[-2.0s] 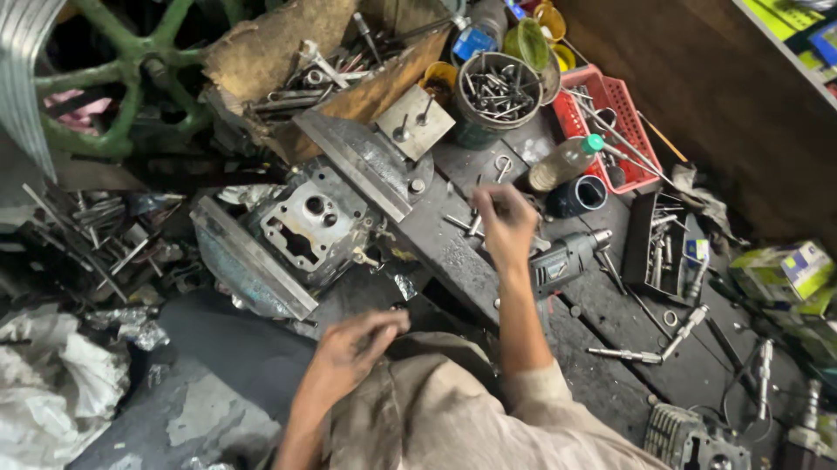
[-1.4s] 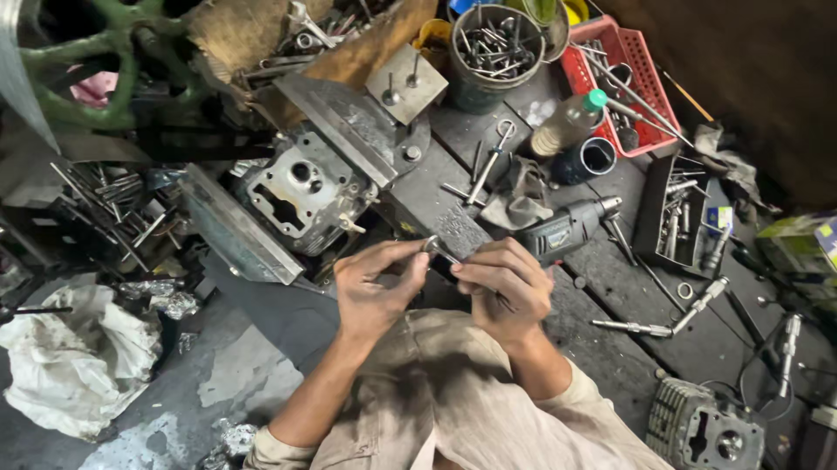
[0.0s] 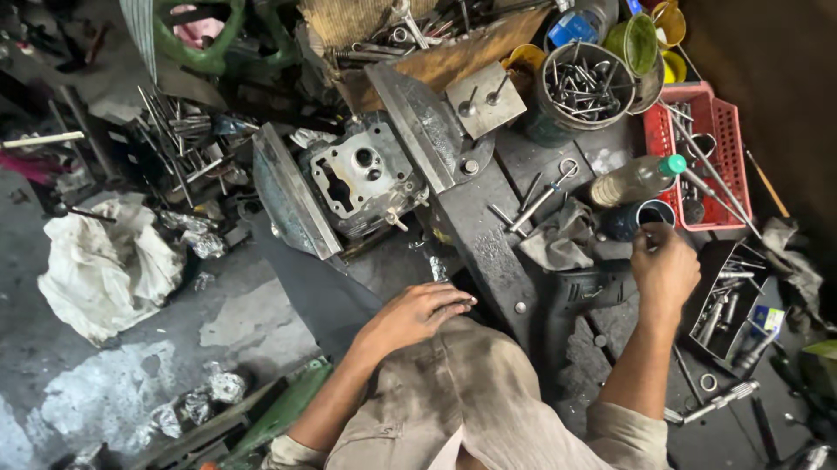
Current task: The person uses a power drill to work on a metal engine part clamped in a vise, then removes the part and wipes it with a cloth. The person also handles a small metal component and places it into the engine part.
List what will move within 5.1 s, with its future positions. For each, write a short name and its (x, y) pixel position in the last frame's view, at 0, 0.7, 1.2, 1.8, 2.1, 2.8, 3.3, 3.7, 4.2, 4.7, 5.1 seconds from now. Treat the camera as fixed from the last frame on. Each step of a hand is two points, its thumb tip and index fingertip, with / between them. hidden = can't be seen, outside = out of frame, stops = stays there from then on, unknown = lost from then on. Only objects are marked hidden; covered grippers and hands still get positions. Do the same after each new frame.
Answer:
small metal engine valve: (464, 303) (457, 280) (459, 286) (425, 277) (457, 299) (458, 273) (484, 262) (480, 256) (478, 252) (478, 258) (487, 266)
left hand: (466, 312)/(473, 302) (450, 290)/(447, 283) (460, 284)/(458, 281) (436, 279)/(416, 268) (434, 314)/(428, 316) (447, 268)/(443, 251) (488, 273)/(482, 264) (484, 272)/(475, 261) (484, 266)/(459, 261) (486, 267)/(462, 268) (494, 279)/(470, 275)
right hand: (639, 235)/(651, 230) (545, 268)/(474, 231) (496, 317)/(485, 255) (494, 277)/(496, 241) (657, 240)/(675, 229) (731, 264)/(654, 219) (572, 283)/(516, 233) (508, 301)/(515, 233) (484, 282)/(491, 230) (479, 289)/(506, 236) (505, 334)/(522, 246)

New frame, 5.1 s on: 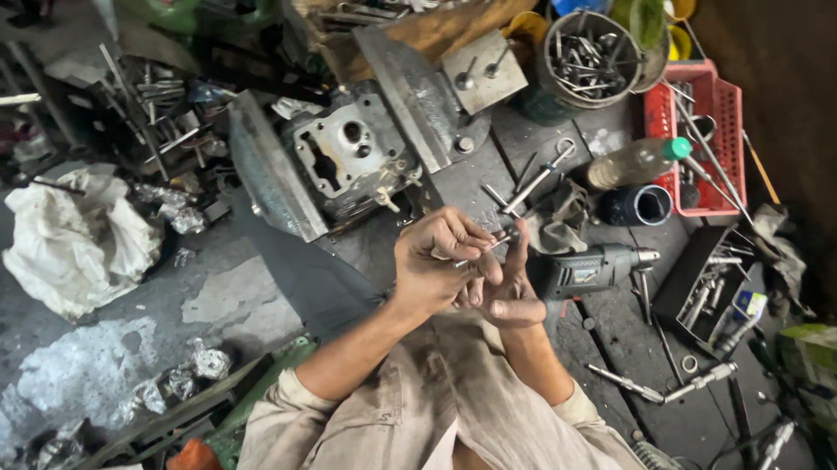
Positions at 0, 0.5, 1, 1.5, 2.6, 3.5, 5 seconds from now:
small metal engine valve: (487, 248) (433, 253) hidden hidden hidden hidden hidden
left hand: (493, 261)/(468, 256) (438, 293)/(441, 299) (307, 149)/(285, 114) (314, 160)/(317, 153) (334, 166)/(332, 159) (373, 200)/(371, 140) (376, 198)/(375, 127)
right hand: (499, 319)/(522, 228) (439, 265)/(456, 239) (364, 130)/(356, 103) (367, 148)/(357, 131) (537, 167)/(552, 165) (397, 186)/(393, 186) (399, 203)/(399, 195)

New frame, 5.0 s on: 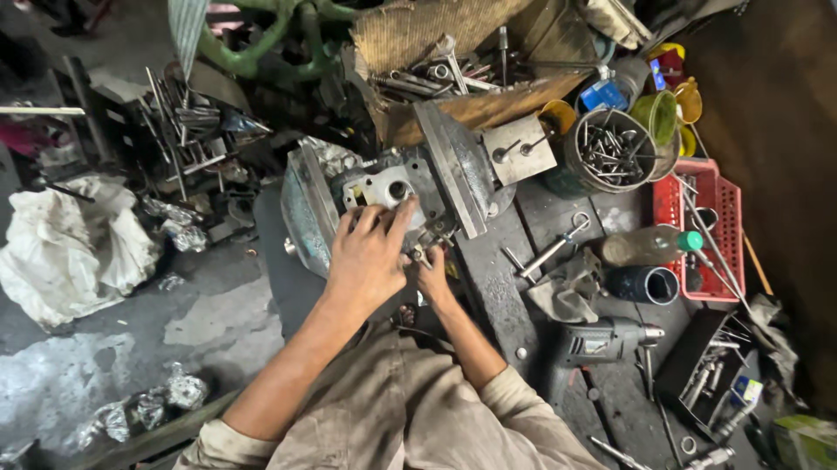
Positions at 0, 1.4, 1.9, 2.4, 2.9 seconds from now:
plastic bottle with green cap: (649, 244) (649, 244) (752, 263) (463, 276) (460, 275)
left hand: (400, 262)/(411, 199) (437, 324)/(434, 292) (413, 265)/(404, 264) (419, 257)/(415, 247) (426, 275)/(429, 266)
right hand: (407, 258)/(409, 250) (587, 246)/(609, 245) (692, 249)/(757, 230) (463, 277)/(458, 249) (453, 278)/(457, 266)

